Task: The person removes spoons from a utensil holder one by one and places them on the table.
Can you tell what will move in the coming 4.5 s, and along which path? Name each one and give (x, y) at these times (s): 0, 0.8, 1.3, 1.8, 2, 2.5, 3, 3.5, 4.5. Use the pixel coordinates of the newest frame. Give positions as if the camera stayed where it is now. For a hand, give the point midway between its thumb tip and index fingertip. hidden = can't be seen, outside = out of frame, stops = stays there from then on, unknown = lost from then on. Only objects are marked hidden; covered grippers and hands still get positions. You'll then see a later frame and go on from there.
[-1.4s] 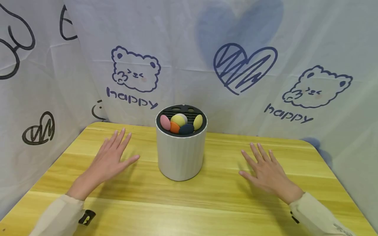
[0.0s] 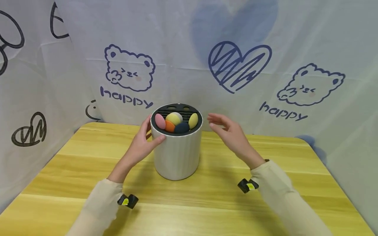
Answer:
yellow long-handled spoon: (193, 121) (193, 121) (193, 120) (191, 121) (190, 121) (188, 121) (187, 120) (190, 114) (198, 98)
right hand: (207, 119) (196, 114) (195, 115) (193, 118) (192, 118) (190, 118) (190, 119) (192, 112) (199, 97)

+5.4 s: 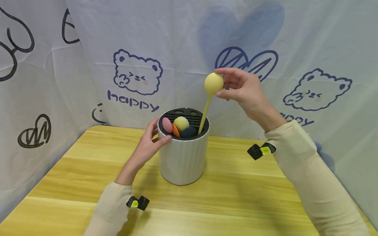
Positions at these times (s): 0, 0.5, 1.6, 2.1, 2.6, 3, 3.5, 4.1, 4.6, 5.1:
yellow long-handled spoon: (213, 85) (221, 75) (216, 107) (219, 119) (221, 128) (220, 134) (219, 142) (219, 149) (219, 154) (219, 157)
right hand: (212, 86) (219, 76) (215, 107) (217, 118) (218, 127) (217, 133) (217, 140) (217, 147) (217, 151) (216, 154)

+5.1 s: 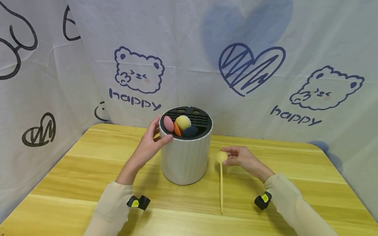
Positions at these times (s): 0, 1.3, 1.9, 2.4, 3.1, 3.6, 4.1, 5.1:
yellow long-handled spoon: (221, 157) (221, 168) stops
right hand: (219, 154) (218, 162) (218, 163) (218, 163) (219, 160) (221, 146) (220, 139) (215, 131)

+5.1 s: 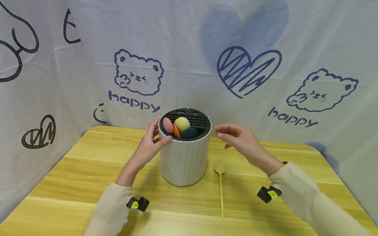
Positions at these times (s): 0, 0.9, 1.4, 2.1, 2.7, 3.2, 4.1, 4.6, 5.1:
dark blue long-handled spoon: (190, 133) (190, 133) (189, 133) (188, 133) (189, 132) (189, 128) (189, 115) (193, 105) (193, 102)
right hand: (213, 132) (197, 127) (194, 130) (192, 133) (192, 130) (191, 125) (191, 112) (195, 101) (194, 102)

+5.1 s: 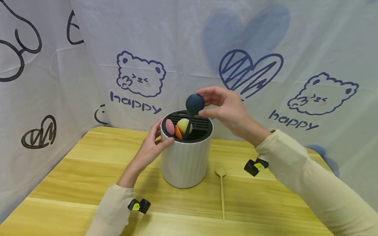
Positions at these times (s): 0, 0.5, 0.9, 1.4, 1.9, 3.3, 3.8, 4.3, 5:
dark blue long-handled spoon: (195, 104) (199, 91) (200, 82) (209, 76) (214, 81) (218, 121) (223, 132) (226, 145) (235, 157)
right hand: (196, 104) (200, 92) (203, 83) (210, 76) (214, 81) (217, 121) (220, 131) (224, 143) (233, 154)

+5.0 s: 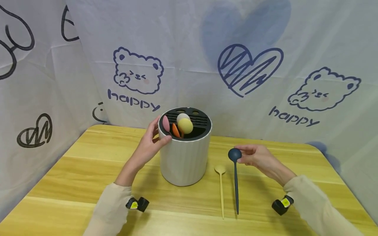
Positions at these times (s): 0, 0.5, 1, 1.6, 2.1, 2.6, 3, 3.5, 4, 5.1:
dark blue long-handled spoon: (234, 155) (236, 161) (235, 167) (234, 168) stops
right hand: (232, 151) (233, 157) (232, 163) (231, 164) (231, 165) (231, 165) (231, 165) (234, 161) (236, 161) (223, 134)

